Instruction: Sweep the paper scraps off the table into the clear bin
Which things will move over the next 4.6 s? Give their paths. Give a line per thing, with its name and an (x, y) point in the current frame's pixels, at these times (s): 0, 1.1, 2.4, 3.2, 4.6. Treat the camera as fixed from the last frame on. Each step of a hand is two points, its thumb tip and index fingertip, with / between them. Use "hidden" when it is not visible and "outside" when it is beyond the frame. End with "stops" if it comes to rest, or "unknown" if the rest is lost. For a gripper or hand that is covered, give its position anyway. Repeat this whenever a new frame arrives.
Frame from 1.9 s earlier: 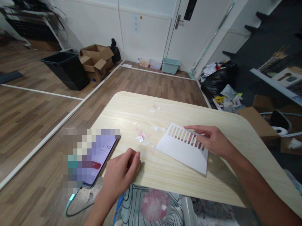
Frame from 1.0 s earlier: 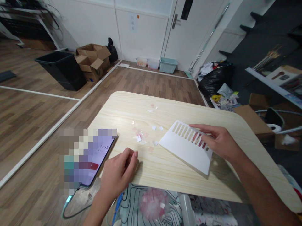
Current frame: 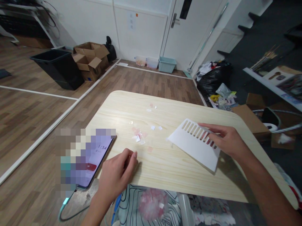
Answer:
white slotted plastic scraper: (196, 144) (178, 141) (167, 134) (162, 141) (180, 162)
pink and white paper scraps: (143, 134) (143, 134) (138, 135) (135, 138) (135, 137)
left hand: (136, 153)/(132, 162) (135, 154)/(131, 163) (133, 154)/(131, 162) (128, 153)/(127, 165) (131, 152)/(128, 164)
right hand: (206, 131)/(199, 123) (187, 132)/(178, 123) (179, 128)/(170, 117) (175, 133)/(162, 124) (192, 151)/(178, 143)

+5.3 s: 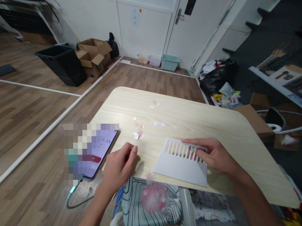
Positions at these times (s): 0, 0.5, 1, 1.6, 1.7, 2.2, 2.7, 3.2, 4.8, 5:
white slotted plastic scraper: (182, 161) (181, 159) (181, 157) (187, 153) (186, 163) (190, 160) (198, 159) (170, 172) (223, 155) (195, 131)
right hand: (196, 151)/(180, 143) (195, 148)/(178, 140) (195, 147)/(178, 140) (198, 145)/(183, 137) (198, 149)/(183, 142) (203, 152)/(189, 144) (211, 152)/(202, 140) (185, 160)/(167, 152) (249, 168)/(239, 160) (213, 138)/(202, 135)

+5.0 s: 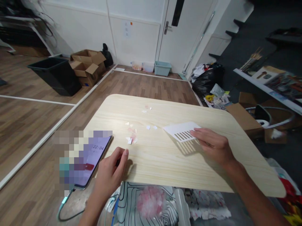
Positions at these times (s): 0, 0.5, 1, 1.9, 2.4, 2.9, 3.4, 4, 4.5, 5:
white slotted plastic scraper: (184, 131) (235, 200) (180, 134) (209, 173) (228, 193) (194, 160) (159, 134) (170, 136) (183, 134) (195, 144)
pink and white paper scraps: (132, 136) (132, 136) (132, 136) (132, 136) (132, 136) (132, 136) (137, 136) (148, 145) (156, 146) (156, 146)
left hand: (127, 151)/(124, 162) (128, 152)/(125, 161) (128, 151)/(126, 161) (129, 152)/(127, 160) (130, 152)/(126, 160) (130, 152)/(127, 161) (129, 151)/(128, 161) (129, 151)/(128, 160) (135, 149)/(130, 158) (134, 147)/(128, 156)
right hand: (201, 137)/(190, 134) (271, 219)/(248, 205) (203, 139)/(192, 136) (234, 190)/(223, 180) (268, 224)/(248, 204) (222, 173)/(208, 163) (178, 134)/(167, 137) (186, 133)/(176, 135) (196, 132)/(189, 133) (213, 145)/(203, 142)

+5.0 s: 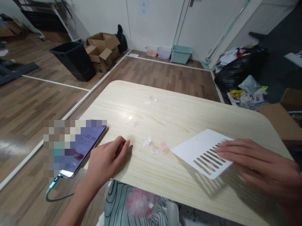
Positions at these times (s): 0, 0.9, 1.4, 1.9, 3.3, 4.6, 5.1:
white slotted plastic scraper: (204, 153) (191, 202) (197, 179) (202, 157) (188, 169) (258, 208) (234, 207)
pink and white paper scraps: (155, 146) (155, 146) (155, 146) (155, 146) (151, 144) (149, 142) (149, 142)
right hand: (232, 159)/(217, 154) (212, 196)/(204, 182) (213, 172)/(209, 162) (219, 154)/(217, 143) (207, 165)/(203, 153) (280, 203)/(277, 192) (236, 183)/(232, 178)

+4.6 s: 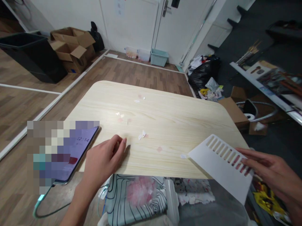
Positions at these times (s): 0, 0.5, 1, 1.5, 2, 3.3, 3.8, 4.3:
white slotted plastic scraper: (223, 165) (210, 169) (179, 161) (176, 147) hidden (172, 144) (153, 136) (149, 135)
pink and white paper scraps: (143, 136) (143, 136) (143, 136) (142, 135) (144, 140) (140, 137) (122, 119) (122, 119)
right hand: (233, 157)/(232, 151) (210, 152)/(207, 150) (192, 152)/(188, 146) (188, 141)/(185, 135) unknown

